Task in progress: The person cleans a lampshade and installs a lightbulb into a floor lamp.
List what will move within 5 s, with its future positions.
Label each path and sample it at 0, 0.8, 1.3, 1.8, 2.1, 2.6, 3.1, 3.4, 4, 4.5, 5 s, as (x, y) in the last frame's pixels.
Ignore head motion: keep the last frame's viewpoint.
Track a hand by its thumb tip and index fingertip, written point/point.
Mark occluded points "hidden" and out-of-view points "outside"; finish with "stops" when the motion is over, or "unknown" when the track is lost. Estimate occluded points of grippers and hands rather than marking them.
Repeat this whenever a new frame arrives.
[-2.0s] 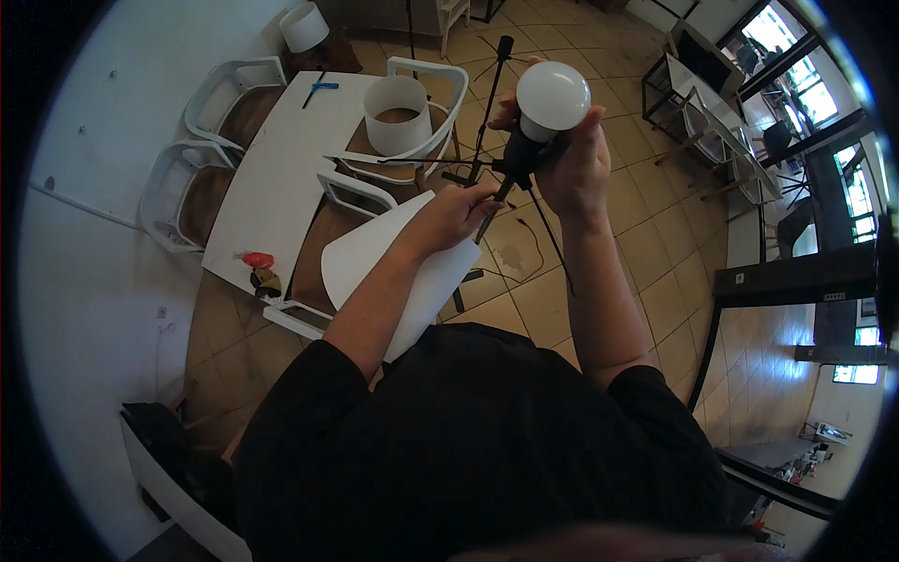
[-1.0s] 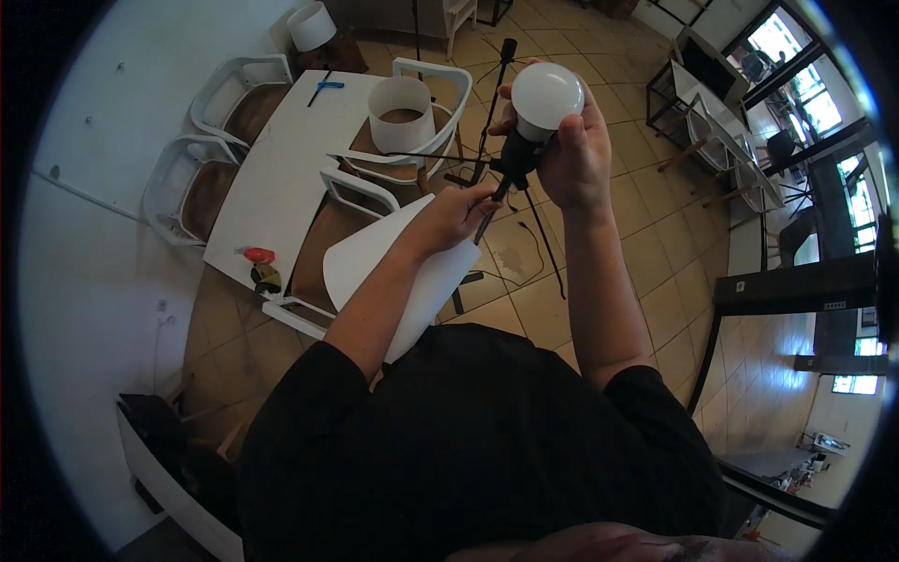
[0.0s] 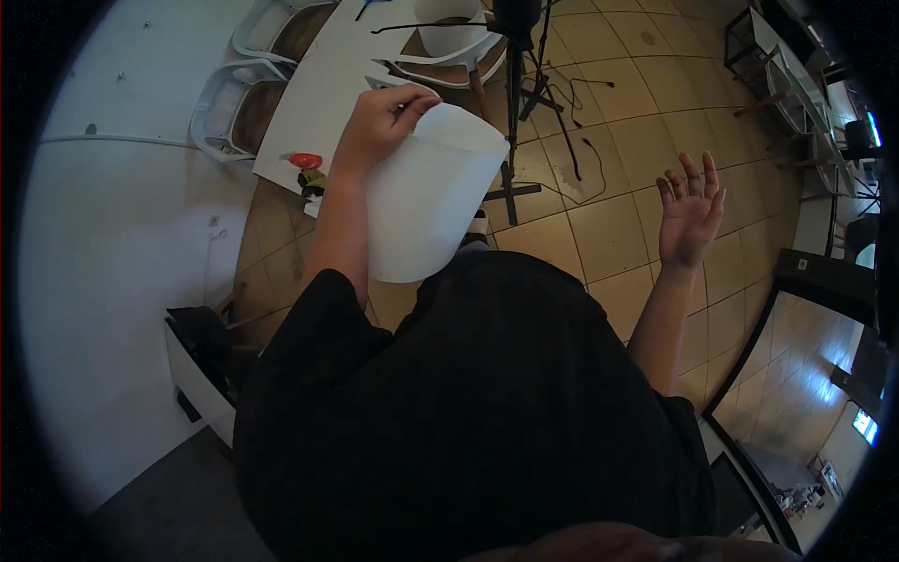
large white lampshade: (428, 190) (358, 242) (335, 291) (330, 329) (340, 326) (399, 298) (346, 289) (293, 289) outside (435, 32) (486, 64)
left hand: (434, 101)/(436, 99) (217, 195)/(245, 203) (220, 285)/(249, 275) (235, 348)/(247, 332) (285, 299)/(303, 287) (297, 239)/(331, 222) (282, 229)/(326, 205) (249, 180)/(303, 145) (292, 82)/(323, 69) (294, 90)/(336, 62) (312, 108)/(356, 82)
right hand: (723, 190)/(701, 154) (633, 232)/(619, 217) (419, 308)/(415, 299) (384, 304)/(380, 293) (449, 327)/(437, 307) (593, 282)/(573, 269) (664, 212)/(616, 157) (721, 38)/outside (704, 24)/outside outside outside

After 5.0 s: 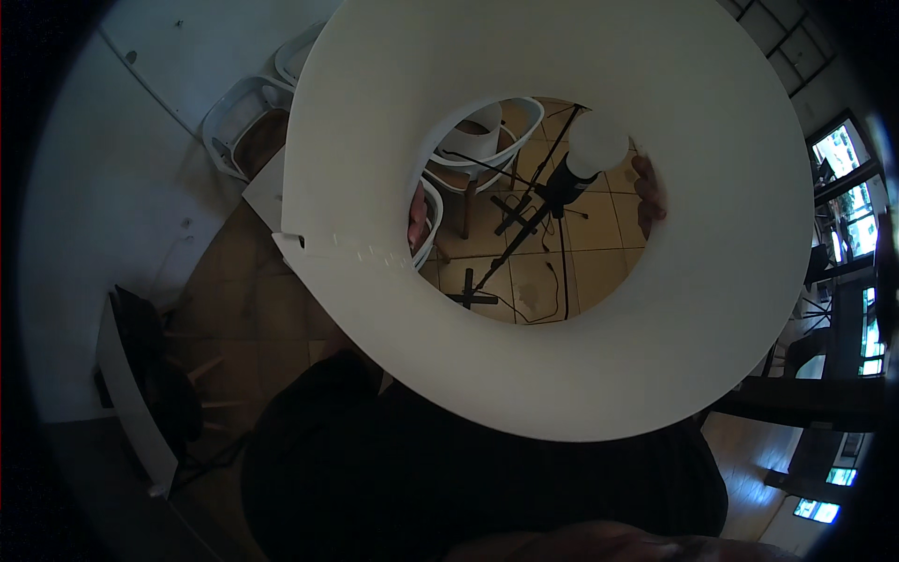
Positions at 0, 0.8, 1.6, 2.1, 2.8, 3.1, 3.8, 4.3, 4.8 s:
large white lampshade: (548, 211) (534, 201) (539, 173) (548, 200) (547, 173) (540, 205) (463, 146) (484, 130) (498, 129)
left hand: (395, 178)/(436, 173) (388, 193)/(428, 197) (384, 197)/(426, 214) (375, 202)/(416, 229) (377, 220)/(404, 244) (399, 195)/(417, 177) (395, 185)/(406, 168) (507, 302)/(512, 287) (516, 301)/(533, 279)
right hand: (706, 157)/(645, 159) (683, 155)/(636, 163) (673, 138)/(621, 111) (671, 186)/(632, 162) (658, 183)/(621, 164) (655, 221)/(621, 197) (569, 307)/(561, 274) (589, 294)/(584, 269) (591, 302)/(587, 270)

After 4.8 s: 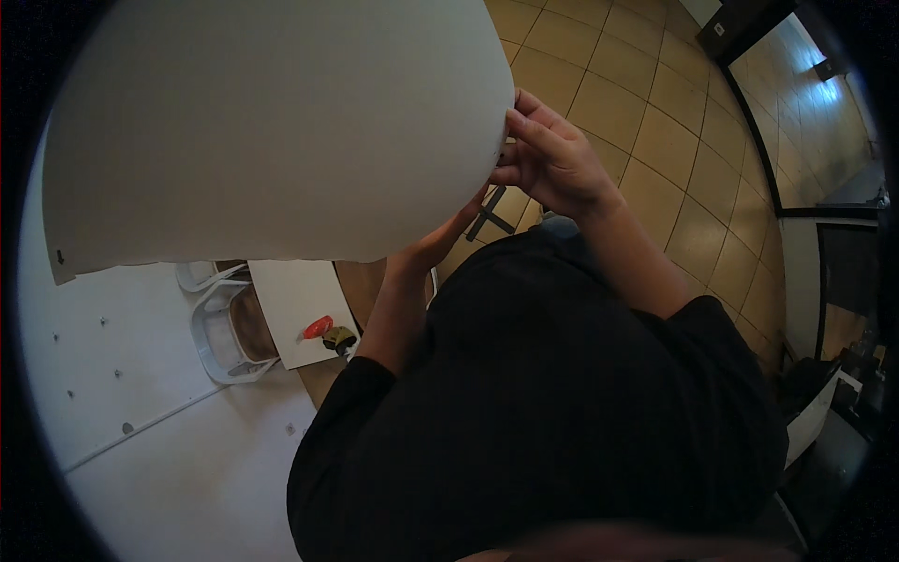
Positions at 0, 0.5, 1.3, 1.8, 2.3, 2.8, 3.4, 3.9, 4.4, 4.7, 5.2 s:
large white lampshade: (281, 133) (301, 137) (274, 149) (278, 145) (299, 123) (388, 31) (447, 21) (389, 109) (396, 93) stops
left hand: (481, 191)/(468, 161) (473, 202)/(464, 176) (474, 204)/(466, 178) (484, 196)/(473, 169) (492, 155)/(485, 133) (546, 186)/(535, 145) (492, 250)/(471, 237) (487, 281)/(466, 279) (476, 335)/(455, 340) (430, 349)/(408, 355) (387, 333)/(380, 335)
right hand: (520, 109)/(483, 98) (513, 120)/(481, 109) (511, 120)/(484, 104) (491, 116)/(476, 100) (511, 111)/(494, 87) (587, 83)/(577, 98) (558, 96)/(532, 105) (501, 138)/(487, 138) (502, 162)/(488, 167) (532, 159)/(529, 163) (603, 318)/(599, 307)

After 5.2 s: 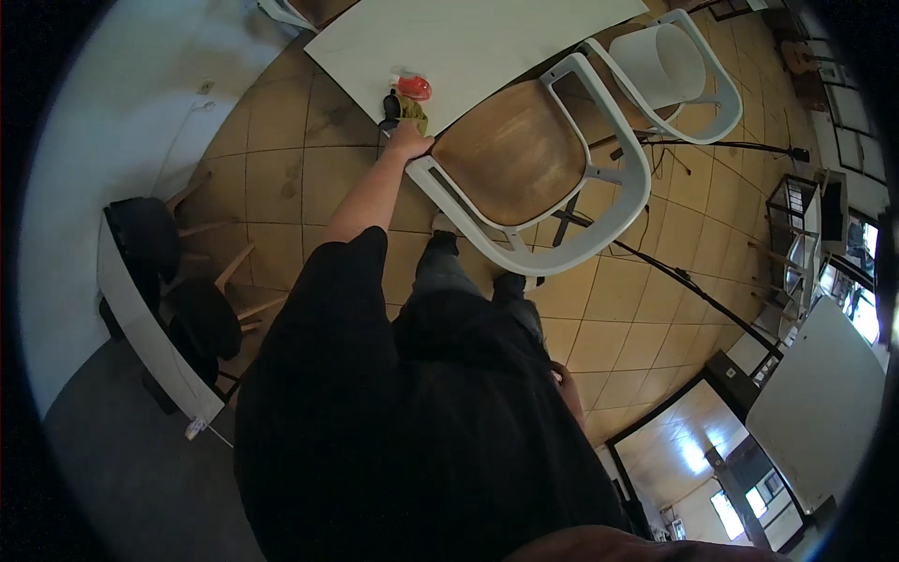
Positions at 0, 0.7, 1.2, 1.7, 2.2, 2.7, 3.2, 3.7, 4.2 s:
orange spray bottle: (412, 86) (412, 86) (415, 78) (407, 92) (468, 211) outside (698, 514) (761, 453) (828, 392)
yellow and grey cloth: (405, 112) (403, 119) (407, 110) (403, 119) (430, 167) (655, 523) (700, 512) (759, 454) (809, 375)
left hand: (428, 138)/(416, 128) (424, 123)/(401, 122) (400, 84)/(386, 85) (390, 91)/(380, 91) (404, 85)/(386, 67) (641, 385)/(653, 372) (657, 431)/(666, 433) (714, 409)/(722, 410) (771, 355)/(777, 346)
right hand: (547, 370)/(550, 359) (532, 424)/(530, 419) (516, 410)/(516, 407) (509, 396)/(509, 390) (504, 389)/(504, 385) (540, 398)/(538, 391) (648, 425)/(673, 428) (703, 404)/(714, 399) (756, 346)/(761, 342)

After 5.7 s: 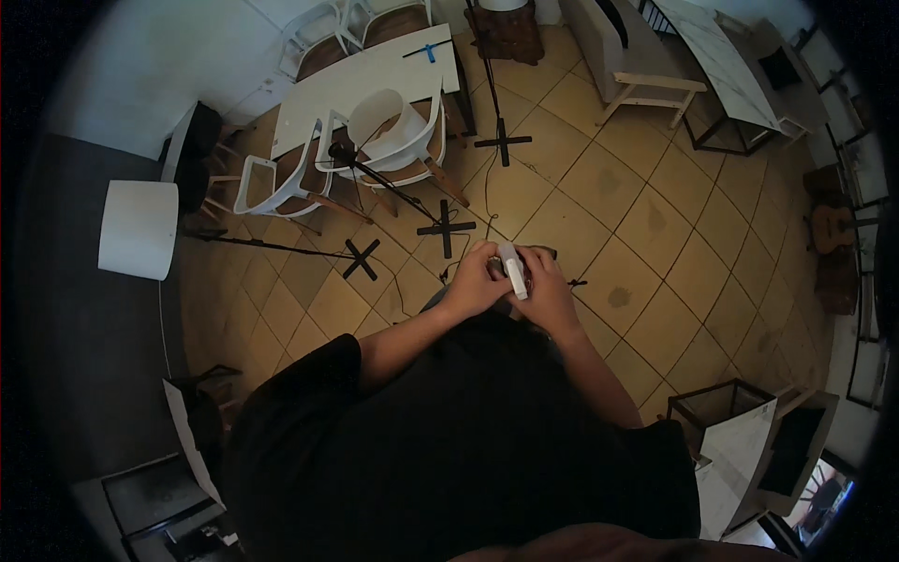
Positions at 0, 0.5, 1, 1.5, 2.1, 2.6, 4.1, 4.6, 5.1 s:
orange spray bottle: (513, 270) (516, 252) (481, 188) (425, 77) (411, 49) (429, 94) (417, 100) (363, 81) (373, 115)
yellow and grey cloth: (537, 256) (508, 250) (466, 194) (404, 117) (403, 74) (425, 111) (410, 105) (351, 107) (356, 124)
left hand: (515, 280)/(508, 261) (517, 258)/(508, 243) (479, 194)/(465, 186) (404, 115)/(386, 106) (372, 169)/(364, 172) (417, 173)/(409, 178) (437, 162)/(426, 165) (385, 135)/(366, 139) (374, 118)/(352, 140)
right hand: (508, 293)/(521, 248) (516, 270)/(515, 232) (482, 205)/(466, 182) (414, 100)/(408, 89) (398, 53)/(409, 48) (418, 97)/(427, 91) (406, 90)/(413, 84) (346, 74)/(341, 75) (334, 105)/(334, 110)

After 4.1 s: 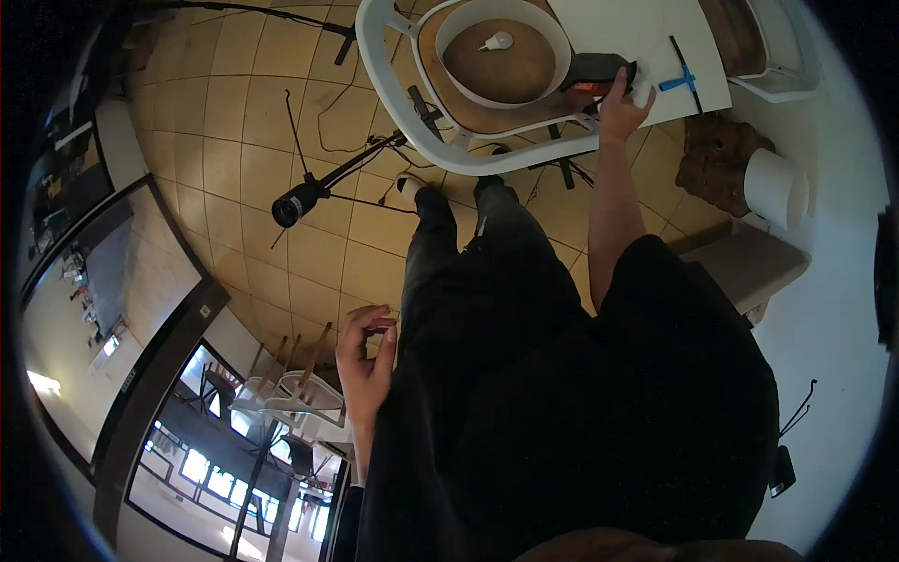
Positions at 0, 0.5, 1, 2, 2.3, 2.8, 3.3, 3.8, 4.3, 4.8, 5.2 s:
orange spray bottle: (604, 86) (573, 80) (400, 266) (427, 325) (444, 339) (445, 395) (467, 383) (499, 312) (600, 93) (592, 84) (561, 93)
yellow and grey cloth: (593, 73) (484, 67) (369, 228) (388, 269) (353, 274) (308, 254) (324, 240) (301, 237) (263, 305) (316, 341) (333, 359)
left hand: (389, 331)/(383, 311) (379, 285)/(358, 247) (391, 274)/(349, 201) (347, 262)/(388, 240) (280, 243)/(336, 220) (228, 242)/(304, 193) (221, 225)/(318, 174) (186, 263)/(248, 198) (192, 341)/(211, 293) (249, 388)/(267, 341) (265, 402)/(284, 361)
right hand: (621, 69)/(640, 73) (588, 30)/outside (369, 177)/(393, 119) (395, 348)/(477, 217) (405, 368)/(513, 214) (443, 427)/(413, 310) (458, 411)/(431, 307) (480, 350)/(470, 213) (605, 70)/(618, 65) (595, 66)/(611, 82) (559, 84)/(567, 76)

